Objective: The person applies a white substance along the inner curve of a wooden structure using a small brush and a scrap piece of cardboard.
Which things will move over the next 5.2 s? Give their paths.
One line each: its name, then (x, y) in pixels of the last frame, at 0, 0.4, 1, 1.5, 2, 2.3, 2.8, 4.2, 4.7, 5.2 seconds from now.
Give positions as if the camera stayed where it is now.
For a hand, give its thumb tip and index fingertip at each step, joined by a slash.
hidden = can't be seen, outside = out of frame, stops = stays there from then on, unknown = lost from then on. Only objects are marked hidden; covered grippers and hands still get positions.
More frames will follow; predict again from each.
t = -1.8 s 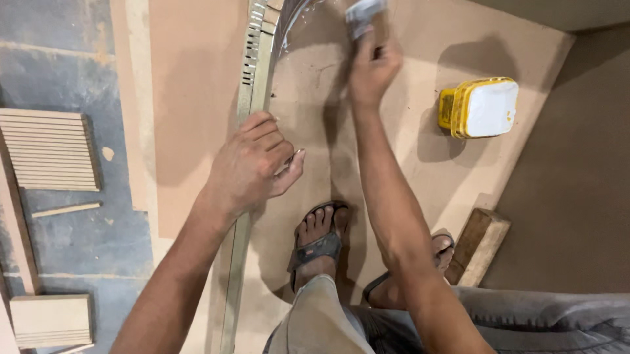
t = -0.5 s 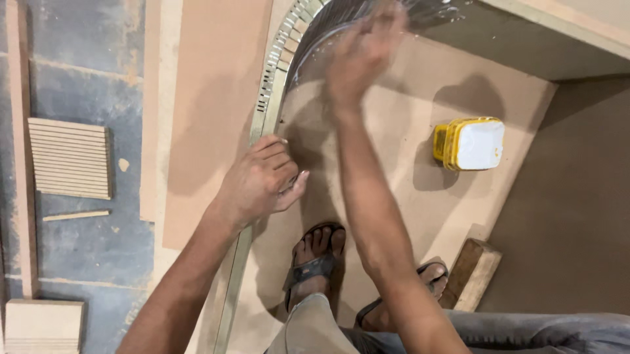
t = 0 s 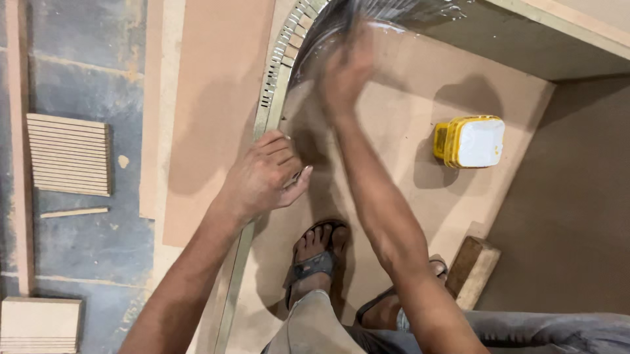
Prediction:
glue-coated cardboard scrap spreader: (354, 25) (383, 45) (300, 58) (327, 33) (349, 26) (331, 53) (350, 58) (302, 72) (421, 20) (305, 86)
left hand: (307, 169)/(292, 174) (304, 167)/(291, 172) (306, 167)/(291, 168) (307, 162)/(293, 163) (306, 162)/(292, 164) (305, 162)/(290, 166) (303, 163)/(290, 166) (309, 164)/(296, 165) (305, 163)/(293, 165) (304, 156)/(292, 158)
right hand: (343, 44)/(355, 13) (380, 68)/(381, 63) (305, 84)/(304, 54) (321, 56)/(330, 29) (337, 40)/(343, 20) (341, 76)/(337, 53) (354, 79)/(351, 57) (311, 98)/(306, 69) (400, 26)/(418, 17) (318, 107)/(313, 81)

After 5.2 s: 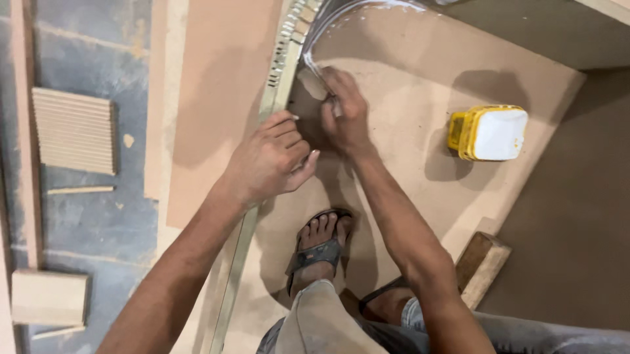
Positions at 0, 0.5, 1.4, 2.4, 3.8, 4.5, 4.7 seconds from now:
glue-coated cardboard scrap spreader: (318, 77) (440, 8) (406, 2) (356, 14) (363, 12) (326, 43) (366, 23)
right hand: (331, 100)/(326, 72) (414, 11)/outside (391, 2)/outside (341, 39)/(350, 14) (347, 33)/(361, 2) (334, 67)/(331, 33) (361, 47)/(370, 19)

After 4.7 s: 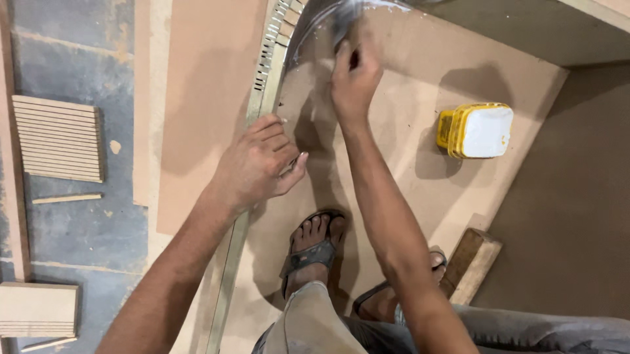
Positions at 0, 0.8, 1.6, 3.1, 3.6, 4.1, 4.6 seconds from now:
glue-coated cardboard scrap spreader: (349, 25) (294, 67) hidden (336, 47) (306, 91) (383, 33) outside
right hand: (346, 48)/(353, 20) (289, 107)/(297, 62) unknown

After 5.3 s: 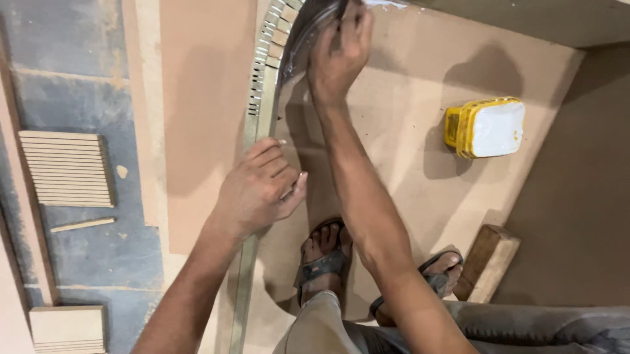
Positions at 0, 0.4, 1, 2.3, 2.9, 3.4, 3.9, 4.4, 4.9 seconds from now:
glue-coated cardboard scrap spreader: (348, 10) (428, 4) outside (321, 32) (291, 41) (392, 32) (346, 10) (358, 27) (305, 81)
left hand: (303, 175)/(289, 182) (301, 175)/(289, 183) (299, 174)/(286, 181) (295, 167)/(281, 176) stops
right hand: (340, 32)/(355, 7) (403, 15)/(410, 3) (345, 16)/(350, 1) (329, 52)/(333, 21) (288, 64)/(289, 31) (388, 65)/(392, 47) (327, 36)/(339, 2) (353, 49)/(354, 24) (322, 103)/(310, 86)

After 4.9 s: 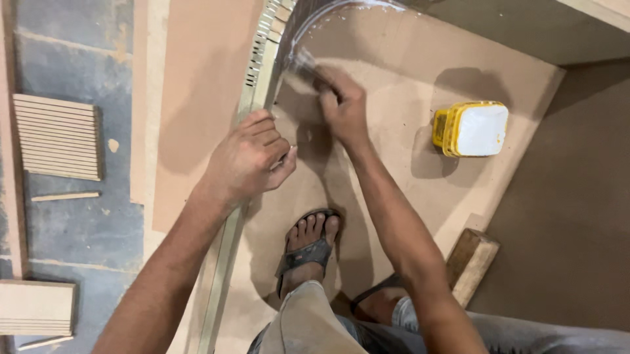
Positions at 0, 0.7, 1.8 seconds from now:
glue-coated cardboard scrap spreader: (308, 69) (337, 8) outside
right hand: (323, 91)/(313, 74) (324, 21)/outside outside

